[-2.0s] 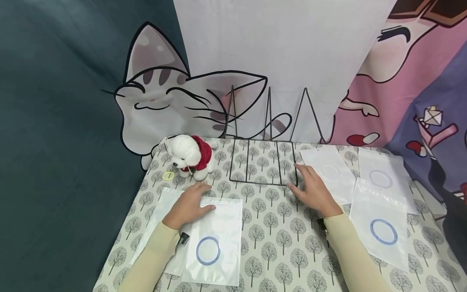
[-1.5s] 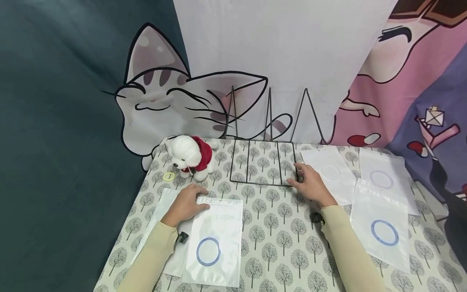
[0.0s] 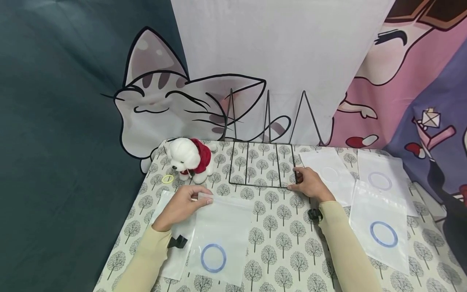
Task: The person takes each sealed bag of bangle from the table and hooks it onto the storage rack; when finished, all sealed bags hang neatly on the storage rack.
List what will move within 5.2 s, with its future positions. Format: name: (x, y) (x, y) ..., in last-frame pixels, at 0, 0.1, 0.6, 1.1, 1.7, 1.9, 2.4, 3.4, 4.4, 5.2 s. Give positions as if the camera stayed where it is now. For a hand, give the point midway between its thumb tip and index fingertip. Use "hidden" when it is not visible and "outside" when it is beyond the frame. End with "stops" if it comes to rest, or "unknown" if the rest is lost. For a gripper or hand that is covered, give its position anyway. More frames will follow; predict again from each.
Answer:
sealed bag with blue bangle: (220, 241) (221, 239) (226, 221) (230, 192) (228, 166) (226, 163) (227, 152) (236, 130) (232, 124) (232, 124)
left hand: (212, 200) (212, 199) (210, 191) (212, 170) (208, 145) (208, 142) (210, 131) (216, 109) (202, 108) (190, 174)

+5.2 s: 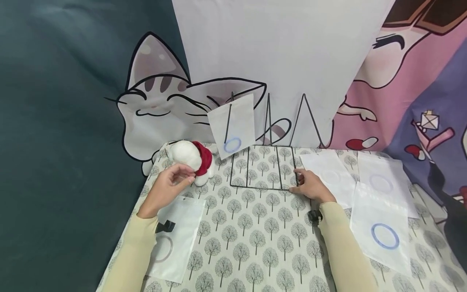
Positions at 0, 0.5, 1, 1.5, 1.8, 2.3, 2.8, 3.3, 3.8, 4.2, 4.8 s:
sealed bag with grey-brown bangle: (174, 238) (174, 238) (174, 238) (174, 240) (172, 243) (179, 238) (200, 217) (216, 185) (224, 171) (226, 163) (230, 144)
left hand: (192, 176) (179, 194) (171, 196) (169, 201) (169, 204) (173, 198) (183, 185) (195, 165) (203, 148) (205, 142) (211, 125)

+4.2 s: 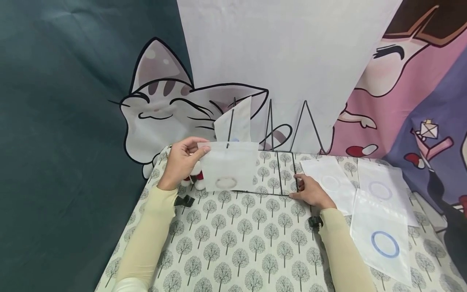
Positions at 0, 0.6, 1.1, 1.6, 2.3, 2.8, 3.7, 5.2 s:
sealed bag with grey-brown bangle: (229, 167) (234, 148) (238, 134) stops
left hand: (207, 146) (213, 129) (216, 119) (216, 115) (207, 127) (232, 165) (240, 182) (235, 182)
right hand: (292, 185) (292, 185) (292, 185) (291, 185) (291, 185) (291, 185) (292, 185) (312, 164)

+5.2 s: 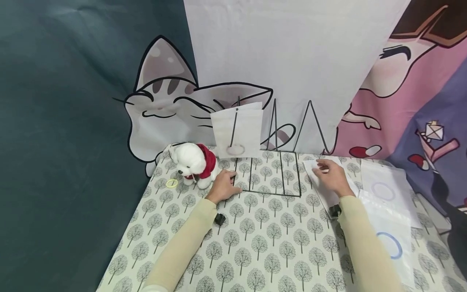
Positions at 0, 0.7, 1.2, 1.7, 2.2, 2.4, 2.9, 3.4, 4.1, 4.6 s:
sealed bag with white bangle: (327, 191) (330, 188) (331, 190) (328, 186) (325, 186) (325, 187) (319, 189) (305, 182) (278, 173) (273, 169)
right hand: (316, 165) (330, 158) (332, 161) (337, 160) (338, 160) (340, 161) (341, 167) (328, 168) (297, 157) (290, 150)

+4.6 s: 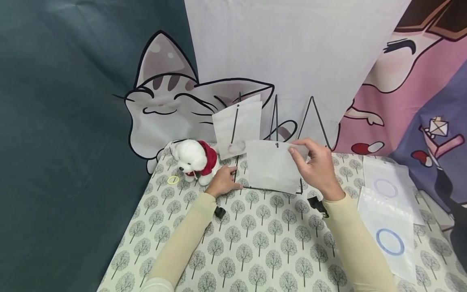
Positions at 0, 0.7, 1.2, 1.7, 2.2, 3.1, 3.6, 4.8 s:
sealed bag with white bangle: (274, 166) (275, 152) (278, 137) (271, 131) (279, 131) stops
right hand: (291, 147) (290, 131) (289, 116) (291, 111) (300, 127) (360, 169) (390, 192) (409, 206)

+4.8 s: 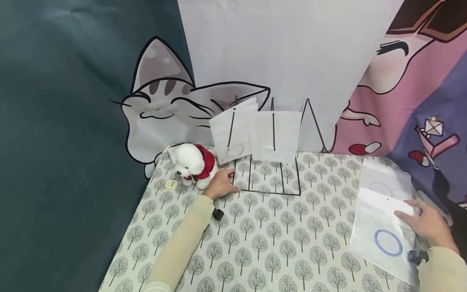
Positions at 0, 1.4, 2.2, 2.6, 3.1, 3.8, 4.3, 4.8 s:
sealed bag with blue bangle: (384, 234) (353, 208) (308, 185) (284, 179) (273, 174) (272, 165) (273, 147) (269, 140)
right hand: (407, 207) (381, 184) (332, 167) (303, 162) (289, 153) (287, 141) (286, 123) (288, 119)

